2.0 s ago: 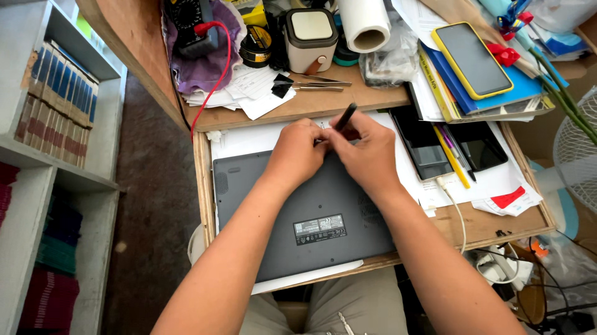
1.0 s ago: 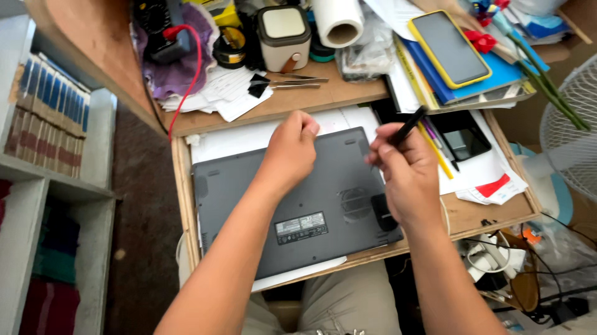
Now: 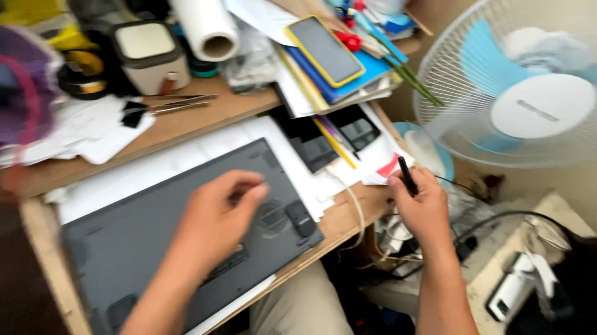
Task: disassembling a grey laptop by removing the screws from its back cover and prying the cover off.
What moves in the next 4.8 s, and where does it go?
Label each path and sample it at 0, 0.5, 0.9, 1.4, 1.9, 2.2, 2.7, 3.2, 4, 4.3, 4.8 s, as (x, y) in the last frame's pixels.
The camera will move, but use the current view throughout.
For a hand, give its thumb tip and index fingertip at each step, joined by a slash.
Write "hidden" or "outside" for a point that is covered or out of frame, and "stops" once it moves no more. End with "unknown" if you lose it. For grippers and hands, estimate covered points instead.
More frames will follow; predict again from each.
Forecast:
black screwdriver: (409, 179) (422, 190) (377, 132) (274, 111) (272, 113) (266, 111) (255, 118) (265, 119) (298, 113) (351, 124) (352, 175)
left hand: (262, 190)/(265, 181) (239, 200)/(243, 197) (207, 174)/(217, 156) (211, 153)/(232, 135) (254, 137)/(266, 129) (261, 135)/(268, 132) (266, 137)/(272, 134) (262, 135)/(260, 136) (264, 141)/(264, 144) (267, 132)/(264, 137) (324, 159)/(322, 163)
right hand: (390, 178)/(389, 178) (407, 192)/(400, 190) (369, 143)/(365, 135) (269, 116)/(279, 74) (269, 115)/(272, 82) (259, 109)/(261, 87) (259, 108)/(248, 89) (256, 130)/(259, 120) (283, 121)/(284, 106) (327, 133)/(331, 120) (328, 166)/(331, 160)

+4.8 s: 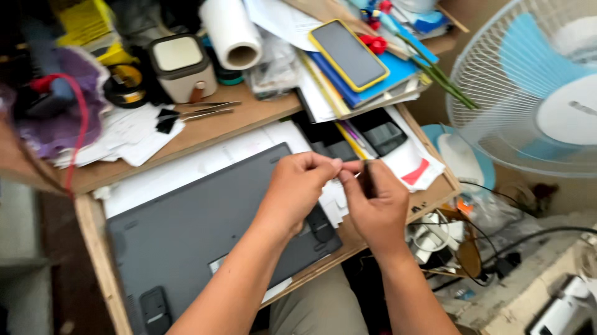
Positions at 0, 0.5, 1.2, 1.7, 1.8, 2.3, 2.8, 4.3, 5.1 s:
black screwdriver: (368, 181) (442, 192) (438, 194) (426, 197) (426, 196) (433, 188) (448, 194) (449, 197) (440, 201)
left hand: (340, 163)/(339, 168) (320, 212)/(327, 217) (115, 297)/(123, 294) (132, 292)/(141, 291) (133, 292)/(142, 291) (143, 303)/(153, 285) (143, 302)/(156, 284) (135, 302)/(147, 283) (139, 299)/(147, 281)
right hand: (343, 171)/(346, 165) (431, 195)/(428, 192) (418, 198)/(419, 191) (416, 204)/(421, 196) (419, 203)/(421, 194) (425, 194)/(422, 191) (431, 197)/(428, 195) (437, 201)/(427, 195) (430, 203)/(420, 197)

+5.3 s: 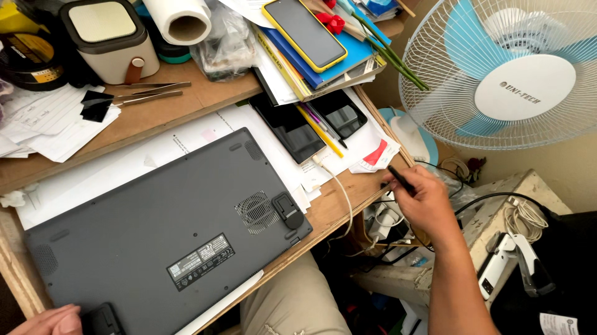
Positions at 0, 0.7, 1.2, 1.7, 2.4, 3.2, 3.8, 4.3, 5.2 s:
black screwdriver: (402, 181) (401, 181) (398, 183) (361, 168) (283, 166) (295, 157) (230, 188) (199, 203) (202, 203)
left hand: (82, 323)/(92, 297) (74, 319)/(85, 298) (68, 313)/(76, 305) (67, 308)/(72, 306) outside outside/(31, 330) (46, 328)/(50, 317) stops
right hand: (393, 183)/(383, 177) (393, 183)/(383, 178) (392, 185)/(380, 179) (365, 182)/(360, 162) (290, 184)/(290, 169) (312, 184)/(304, 158) (215, 213)/(212, 200) (189, 221)/(184, 209) (193, 222)/(182, 203)

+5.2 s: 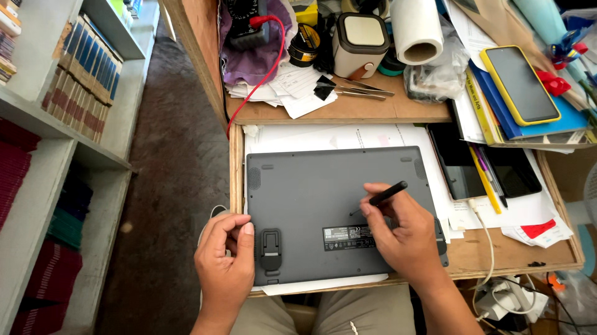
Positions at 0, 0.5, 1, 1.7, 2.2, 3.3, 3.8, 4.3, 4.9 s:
black screwdriver: (383, 195) (384, 196) (384, 194) (410, 235) (401, 252) (393, 251) (511, 191) (513, 193) (502, 192)
left hand: (245, 228)/(250, 222) (246, 228)/(251, 222) (245, 228)/(250, 222) (246, 227)/(249, 221) (246, 228)/(250, 222) (275, 248)/(275, 234) (275, 272)/(264, 241) (219, 248)/(205, 237) (265, 286)/(237, 255)
right hand: (368, 207)/(367, 188) (371, 209)/(371, 180) (363, 213)/(364, 186) (382, 256)/(442, 203) (377, 271)/(419, 229) (379, 264)/(376, 240) (498, 220)/(507, 200) (517, 221)/(513, 205) (446, 255)/(454, 229)

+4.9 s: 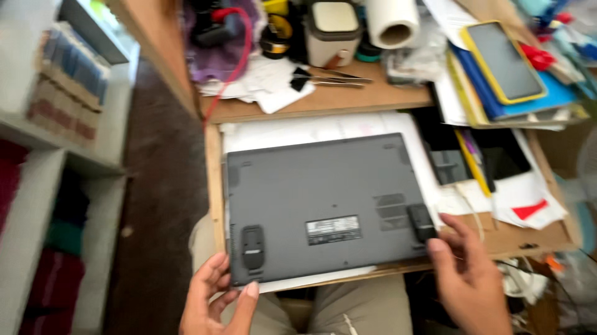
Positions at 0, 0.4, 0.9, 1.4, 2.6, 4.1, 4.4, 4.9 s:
grey laptop: (326, 207) (334, 214) (327, 226) (408, 140) (361, 120) (325, 185) (323, 184) (323, 169)
left hand: (253, 287)/(224, 258) (236, 262)/(237, 247) (214, 240)/(212, 206) (267, 133)/(287, 127) (288, 156)/(310, 146) (249, 213)/(274, 187) (232, 212)/(273, 186) (230, 194)/(288, 161)
right hand: (436, 246)/(444, 218) (441, 221)/(438, 195) (465, 246)/(415, 250) (466, 195)/(457, 166) (429, 171)/(434, 119) (438, 184)/(387, 176) (329, 178)/(314, 153) (371, 222)/(344, 162)

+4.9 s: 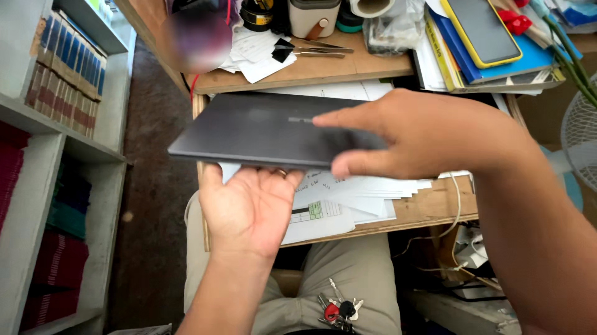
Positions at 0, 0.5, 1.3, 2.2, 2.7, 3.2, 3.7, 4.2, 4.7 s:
grey laptop: (294, 128) (296, 111) (288, 107) (280, 115) (314, 108) (381, 75) (392, 127) (309, 171) (300, 176)
left hand: (206, 152)/(263, 124) (280, 144)/(287, 136) (297, 136)/(294, 136) (312, 126)/(314, 136) (294, 141)/(295, 150) (300, 149)/(294, 161) (238, 149)/(246, 142) (215, 246)/(223, 248) (229, 255)/(236, 254)
right hand: (336, 173)/(317, 124) (357, 125)/(338, 96) (357, 113)/(365, 100) (358, 122)/(375, 105) (388, 123)/(395, 99) (452, 82)/(454, 61) (454, 94)/(443, 90) (334, 112)/(318, 98) (304, 136)/(306, 109)

